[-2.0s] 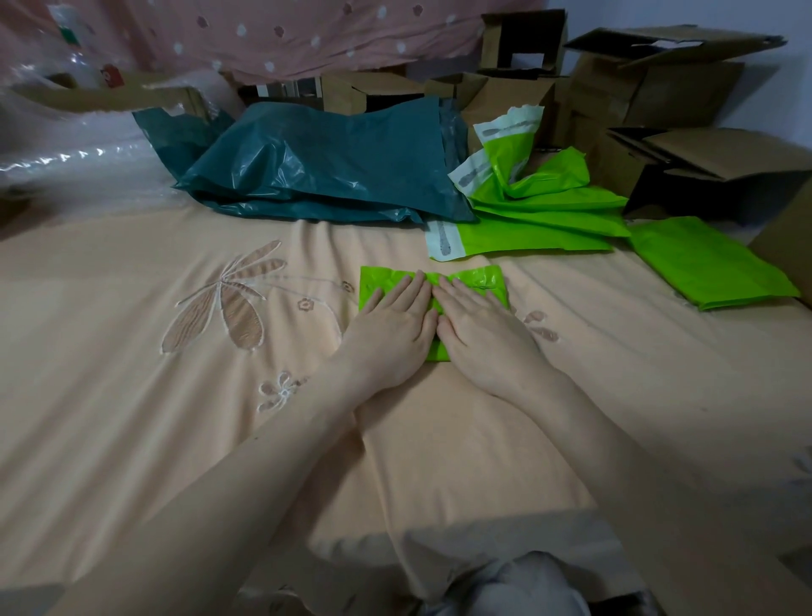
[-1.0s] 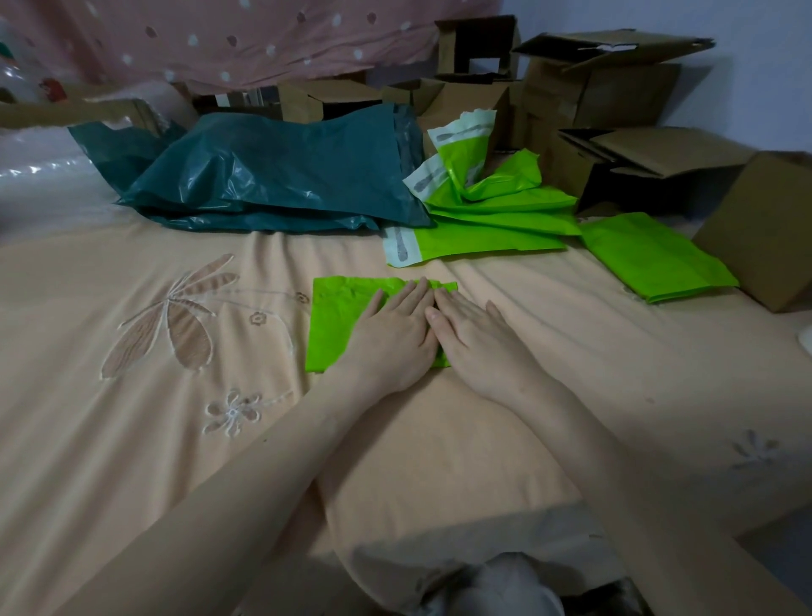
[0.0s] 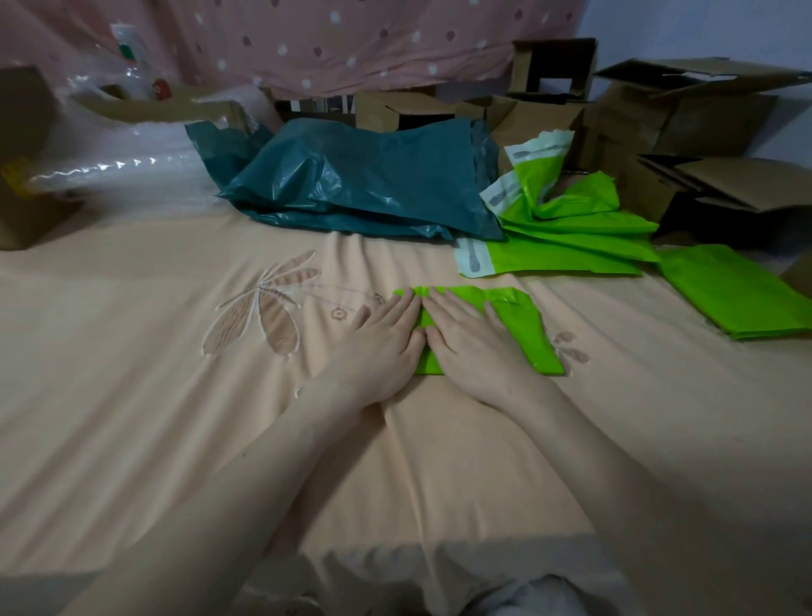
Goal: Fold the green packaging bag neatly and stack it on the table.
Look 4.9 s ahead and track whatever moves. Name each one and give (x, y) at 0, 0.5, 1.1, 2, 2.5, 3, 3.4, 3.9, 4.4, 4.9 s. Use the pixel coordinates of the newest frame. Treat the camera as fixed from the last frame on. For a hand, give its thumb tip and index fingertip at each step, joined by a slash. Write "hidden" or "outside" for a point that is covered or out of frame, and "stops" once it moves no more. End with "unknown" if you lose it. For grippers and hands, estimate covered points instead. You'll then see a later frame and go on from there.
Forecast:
green plastic mailer bag: (480, 329) (481, 328) (484, 335) (584, 308) (701, 296) (744, 272) (748, 273) (743, 273) (750, 277) (750, 277)
left hand: (419, 324)/(418, 287) (421, 325)/(423, 290) (465, 332)/(446, 283) (566, 312)/(495, 258) (663, 303)/(662, 279) (728, 281)/(702, 263) (747, 273)/(716, 241) (737, 277)/(724, 258) (702, 247)/(702, 217) (543, 260)/(541, 226)
right hand: (427, 324)/(423, 290) (425, 324)/(420, 292) (474, 332)/(506, 288) (614, 298)/(647, 291) (724, 296)/(770, 288) (763, 288)/(777, 263) (741, 293)/(757, 262) (744, 293)/(762, 271) (710, 260)/(724, 226) (577, 267)/(581, 229)

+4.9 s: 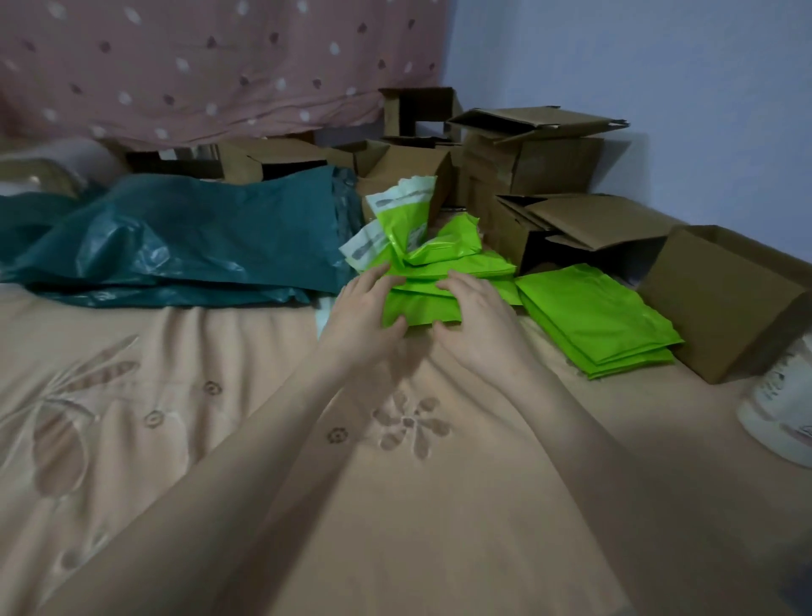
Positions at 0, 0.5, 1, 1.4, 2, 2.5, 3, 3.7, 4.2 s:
green plastic mailer bag: (420, 309) (402, 309) (414, 309) (394, 251) (356, 270) (329, 248) (316, 349) (322, 346) (331, 396)
left hand: (403, 318)/(400, 279) (373, 323)/(382, 313) (393, 288)/(406, 261) (333, 257)/(212, 173) (282, 280)/(275, 278) (251, 259)/(250, 249) (264, 336)/(268, 339) (252, 353)/(249, 396) (258, 367)/(254, 384)
right hand: (435, 322)/(437, 281) (411, 342)/(407, 299) (433, 314)/(430, 307) (432, 251)/(440, 257) (410, 265)/(409, 285) (398, 270)/(389, 279) (367, 380)/(356, 330) (375, 348)/(379, 386) (376, 362)/(391, 385)

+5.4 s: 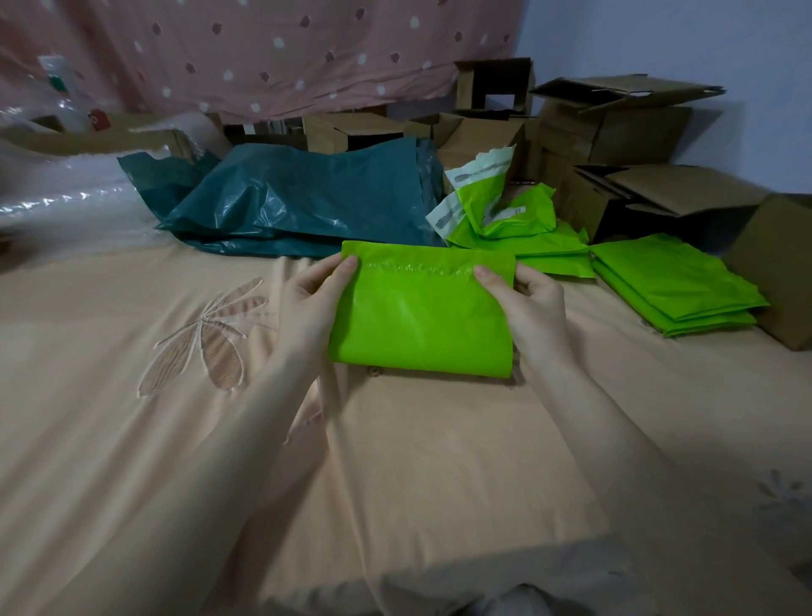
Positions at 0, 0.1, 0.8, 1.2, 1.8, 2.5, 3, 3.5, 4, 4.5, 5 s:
green plastic mailer bag: (425, 310) (427, 310) (432, 338) (430, 353) (426, 353) (424, 353) (419, 351) (412, 352) (418, 352) (436, 355) (437, 353)
left hand: (353, 257)/(356, 252) (355, 258)/(357, 251) (365, 295)/(353, 275) (363, 308)/(348, 286) (410, 325)/(412, 299) (424, 351)/(424, 318) (434, 338)/(429, 298) (461, 345)/(460, 311) (449, 335)/(445, 296) (369, 338)/(363, 298) (369, 348)/(369, 312)
right hand: (476, 269)/(473, 268) (478, 270)/(476, 269) (476, 295)/(503, 282) (485, 310)/(504, 294) (444, 327)/(437, 303) (427, 348)/(424, 316) (453, 336)/(448, 297) (466, 357)/(466, 321) (463, 355)/(464, 303) (377, 344)/(375, 299) (375, 348)/(371, 312)

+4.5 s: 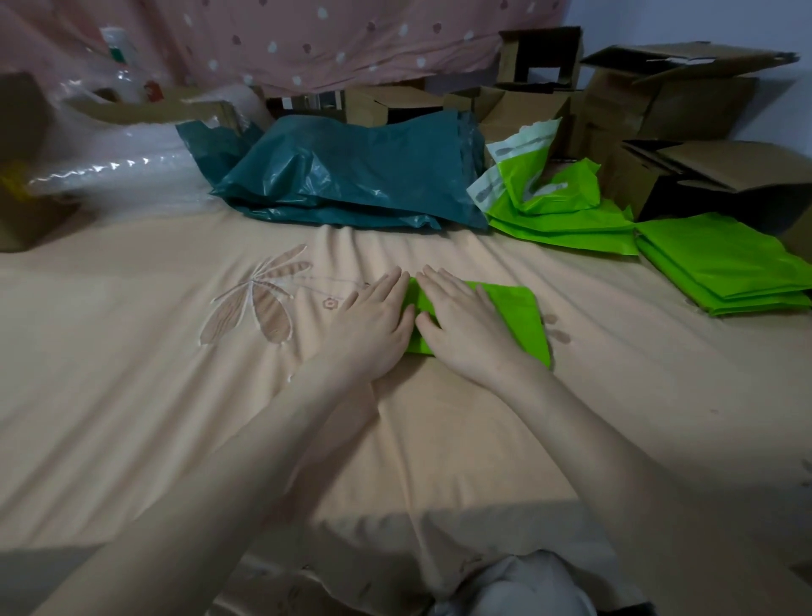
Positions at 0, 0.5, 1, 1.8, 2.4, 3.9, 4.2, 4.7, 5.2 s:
green plastic mailer bag: (475, 321) (477, 320) (478, 320) (472, 322) (505, 277) (720, 246) (710, 251) (720, 246) (735, 249)
left hand: (410, 302)/(405, 264) (409, 312)/(409, 279) (410, 310)/(411, 278) (430, 323)/(418, 269) (482, 247)/(433, 217) (719, 255)/(691, 241) (712, 262)/(687, 240) (712, 258)/(686, 219) (611, 215)/(595, 177)
right hand: (418, 308)/(417, 266) (415, 312)/(412, 279) (416, 313)/(413, 272) (465, 323)/(493, 273) (504, 283)/(551, 260) (781, 253)/(806, 241) (769, 258)/(780, 248) (784, 246)/outside (680, 205)/(708, 173)

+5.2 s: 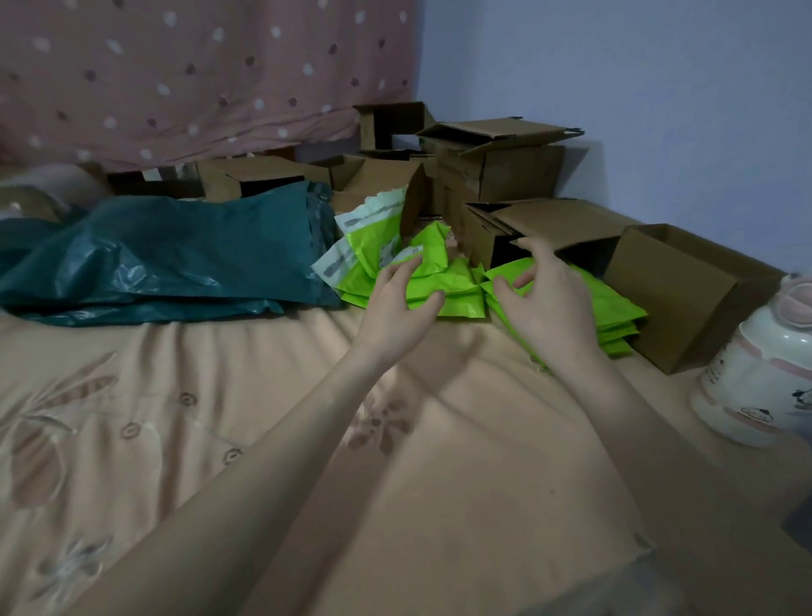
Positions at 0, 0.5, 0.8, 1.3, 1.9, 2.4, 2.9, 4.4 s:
green mailer bag with shipping label: (391, 241) (389, 246) (390, 248) (385, 240) (346, 228) (341, 228) (290, 266) (276, 274)
left hand: (439, 288)/(422, 250) (379, 278)/(373, 255) (376, 261)/(374, 247) (376, 261)/(371, 243) (329, 236)/(316, 199) (297, 222)/(284, 157) (198, 259)/(201, 186) (196, 267)/(222, 278)
right hand: (495, 275)/(515, 242) (412, 265)/(413, 245) (408, 268)/(407, 246) (396, 259)/(398, 254) (343, 245)/(343, 240) (359, 226)/(419, 203) (325, 256)/(329, 251) (313, 299)/(315, 293)

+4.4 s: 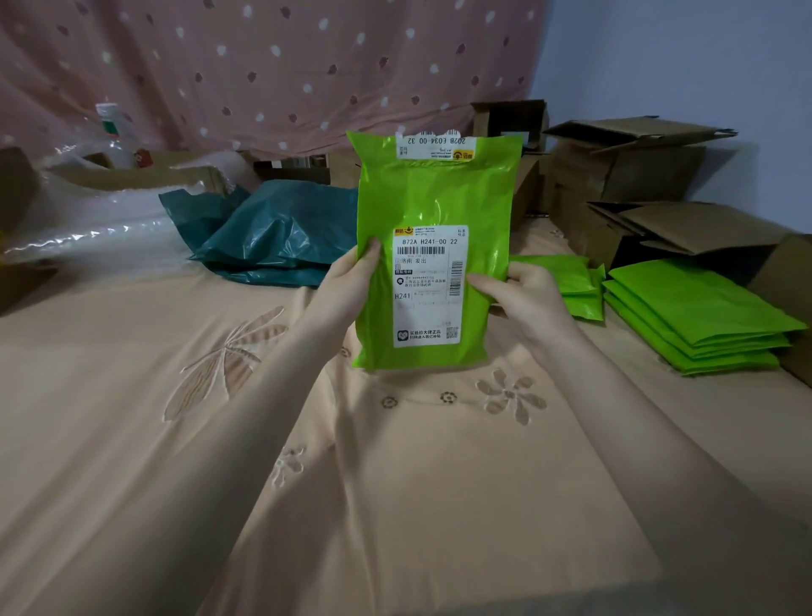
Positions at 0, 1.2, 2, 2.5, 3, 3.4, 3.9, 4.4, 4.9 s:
green mailer bag with shipping label: (429, 253) (430, 310) (427, 357) (425, 362) (426, 353) stops
left hand: (383, 239)/(403, 250) (368, 301)/(379, 331) (376, 344)/(378, 347) (372, 349)/(378, 345) (386, 339)/(390, 347) (380, 324)/(391, 324) (373, 318)/(383, 314) (373, 321)/(373, 307) (363, 318)/(359, 302)
right hand: (467, 276)/(468, 272) (479, 303)/(508, 344) (457, 336)/(460, 349) (467, 337)/(463, 347) (461, 335)/(456, 338) (472, 315)/(469, 324) (475, 315)/(474, 321) (477, 322)/(475, 315) (482, 319)/(486, 317)

